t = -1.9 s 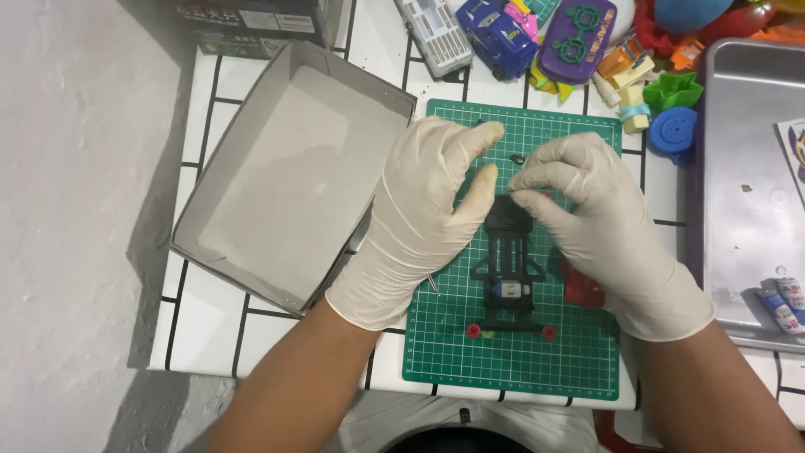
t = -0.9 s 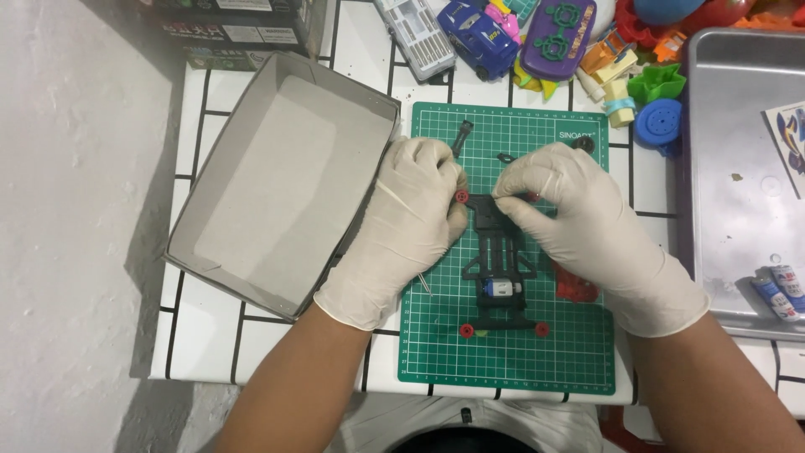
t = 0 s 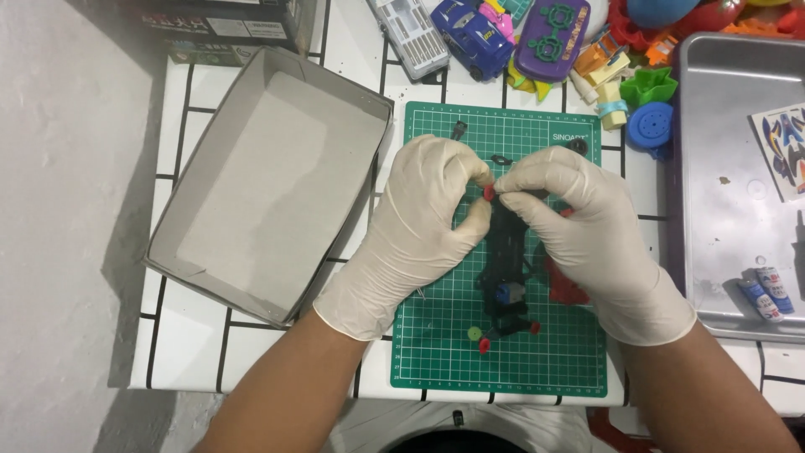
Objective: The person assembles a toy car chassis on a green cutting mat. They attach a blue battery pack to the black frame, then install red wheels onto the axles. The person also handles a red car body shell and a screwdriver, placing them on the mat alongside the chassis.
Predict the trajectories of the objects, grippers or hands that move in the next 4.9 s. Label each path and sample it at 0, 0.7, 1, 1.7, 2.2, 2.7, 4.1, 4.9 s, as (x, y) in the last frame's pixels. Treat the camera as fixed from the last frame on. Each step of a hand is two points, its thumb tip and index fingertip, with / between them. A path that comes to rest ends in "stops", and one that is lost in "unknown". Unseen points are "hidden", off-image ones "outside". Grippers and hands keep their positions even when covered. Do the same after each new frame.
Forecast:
right hand: (503, 197)/(501, 190) (503, 195)/(499, 188) (503, 198)/(502, 192) (501, 196)/(507, 196) (500, 197)/(504, 196) (506, 201)/(503, 182) (507, 195)/(502, 187) (518, 209)/(509, 172)

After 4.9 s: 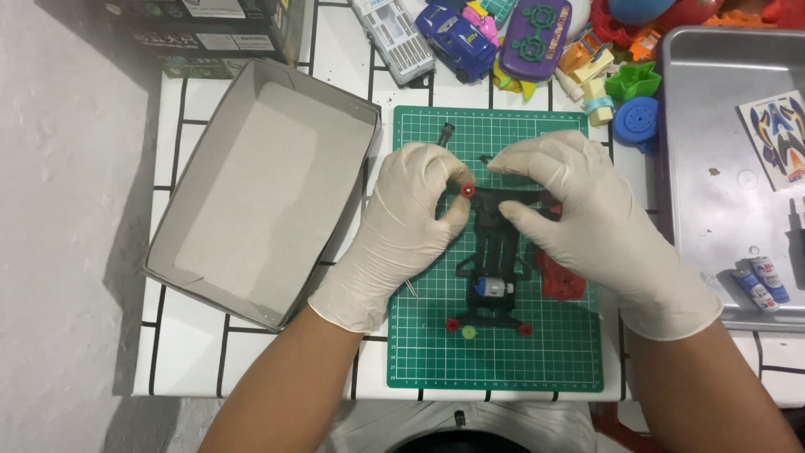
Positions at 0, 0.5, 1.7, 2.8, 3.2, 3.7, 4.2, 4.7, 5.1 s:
left hand: (462, 198)/(466, 185) (435, 202)/(457, 174) (409, 159)/(421, 130) (479, 175)/(475, 172) (475, 178)/(475, 179) (489, 187)/(487, 181) (505, 220)/(505, 166) (508, 314)/(522, 212) (505, 313)/(517, 213)
right hand: (504, 206)/(494, 171) (494, 223)/(479, 181) (428, 234)/(432, 225) (496, 190)/(493, 177) (500, 192)/(497, 183) (493, 197)/(493, 196) (534, 225)/(537, 219) (535, 327)/(534, 318) (533, 318)/(524, 310)

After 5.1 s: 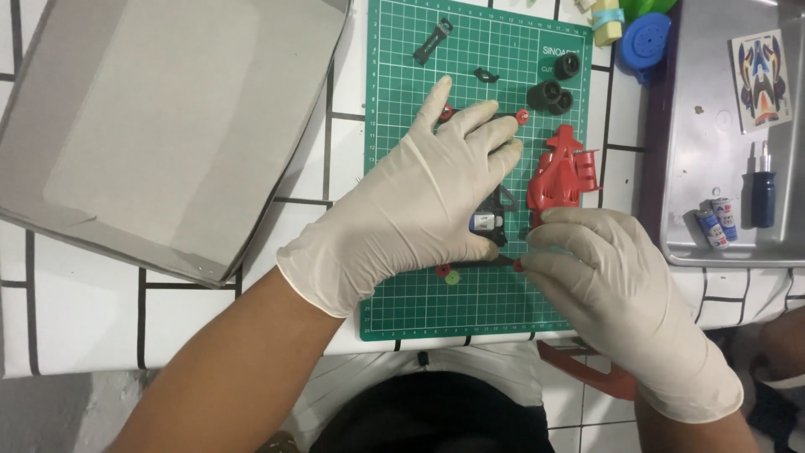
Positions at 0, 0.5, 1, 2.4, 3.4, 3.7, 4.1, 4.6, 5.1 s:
left hand: (494, 258)/(518, 145) (499, 257)/(513, 147) (499, 255)/(514, 146) (490, 254)/(516, 148) (492, 255)/(517, 147) (491, 256)/(517, 148) (501, 252)/(530, 141) (448, 83)/outside (445, 106)/outside
right hand: (531, 264)/(527, 257) (528, 262)/(524, 258) (518, 260)/(522, 265) (514, 264)/(524, 264) (523, 267)/(525, 266) (521, 266)/(525, 265) (566, 260)/(577, 238) (471, 214)/(471, 200) (405, 164)/(418, 168)

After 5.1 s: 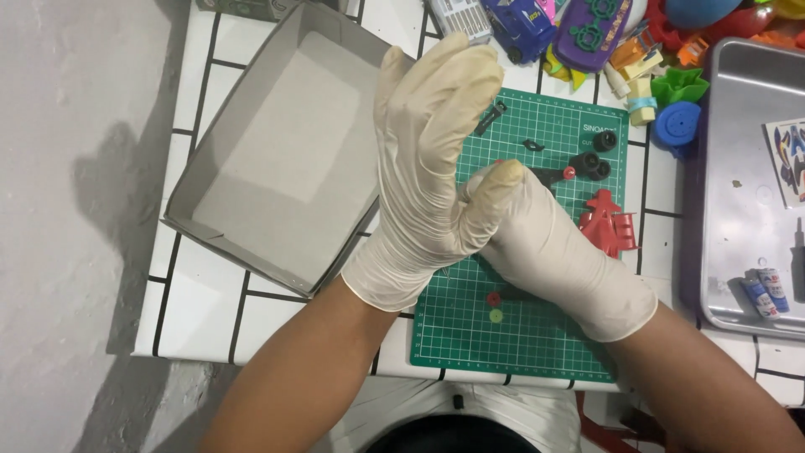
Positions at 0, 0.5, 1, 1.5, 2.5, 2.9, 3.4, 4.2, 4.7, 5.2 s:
left hand: (508, 166)/(486, 92) (571, 166)/(575, 153) (573, 174)/(571, 173) (576, 176)/(571, 176) (499, 258)/(532, 217) (501, 248)/(523, 221) (506, 243)/(504, 221) (502, 230)/(504, 222) (491, 218)/(499, 228) (493, 224)/(497, 228)
right hand: (464, 208)/(475, 212) (568, 174)/(563, 174) (573, 184)/(570, 182) (576, 196)/(575, 184) (627, 153)/(638, 157) (519, 289)/(524, 285) (503, 294)/(501, 289) (499, 297)/(499, 288) (495, 291)/(499, 288) (500, 287)/(514, 298)

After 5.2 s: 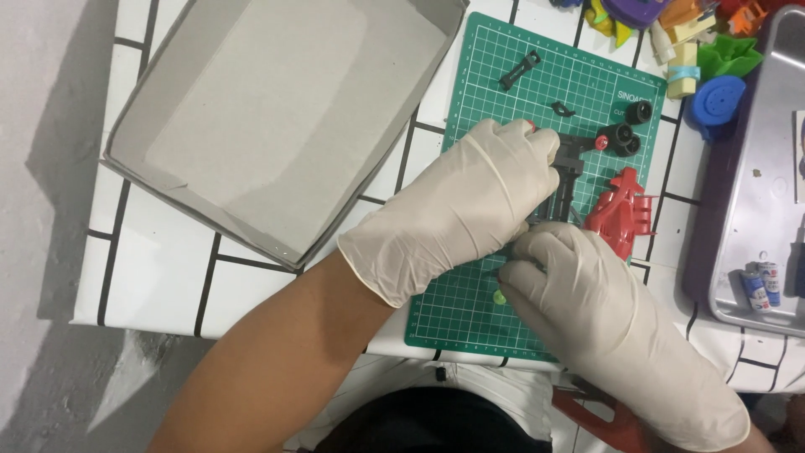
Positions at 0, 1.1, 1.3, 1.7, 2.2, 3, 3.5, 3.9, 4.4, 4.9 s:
left hand: (510, 199)/(514, 204) (508, 191)/(516, 198) (504, 193)/(515, 197) (516, 216)/(518, 198) (517, 217)/(520, 200) (505, 226)/(537, 196) (558, 149)/(579, 126) (536, 145)/(567, 112) (542, 149)/(558, 124) (548, 121)/(571, 79)
right hand: (511, 270)/(526, 283) (507, 273)/(528, 272) (500, 275)/(530, 280) (505, 289)/(528, 285) (510, 266)/(521, 280) (603, 254)/(612, 230) (627, 183)/(646, 135) (609, 167)/(604, 124) (650, 171)/(654, 126) (621, 336)/(662, 295)

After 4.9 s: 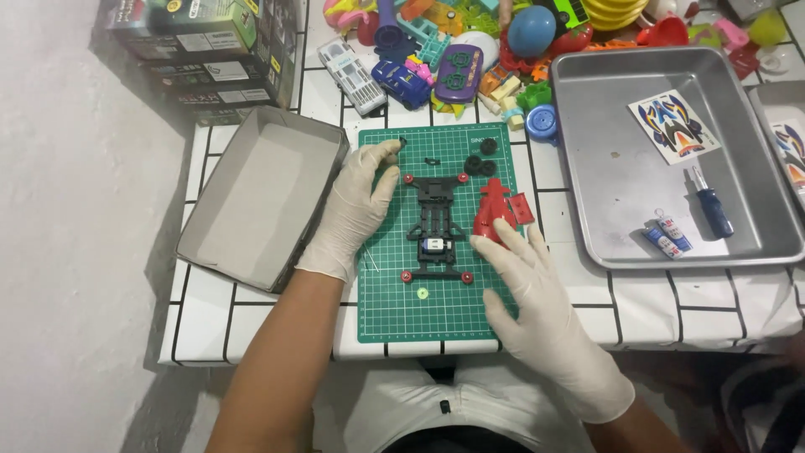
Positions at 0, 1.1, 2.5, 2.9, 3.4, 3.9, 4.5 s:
black toy wheel: (472, 167) (472, 167) (472, 167) (474, 164) (444, 143) (434, 170) (439, 175)
thin metal axle: (372, 260) hidden (466, 201) (518, 110) (488, 140) (449, 172) (446, 178)
left hand: (393, 168)/(397, 143) (345, 266)/(345, 264) (468, 212)/(465, 214) (476, 164)/(473, 132) (442, 139)/(449, 112) (433, 156)/(434, 134) (433, 160)/(440, 127)
right hand: (493, 288)/(477, 241) (500, 304)/(485, 281) (478, 203)/(469, 190) (519, 111)/(512, 102) (493, 136)/(477, 127) (462, 170)/(454, 166) (462, 178)/(451, 173)

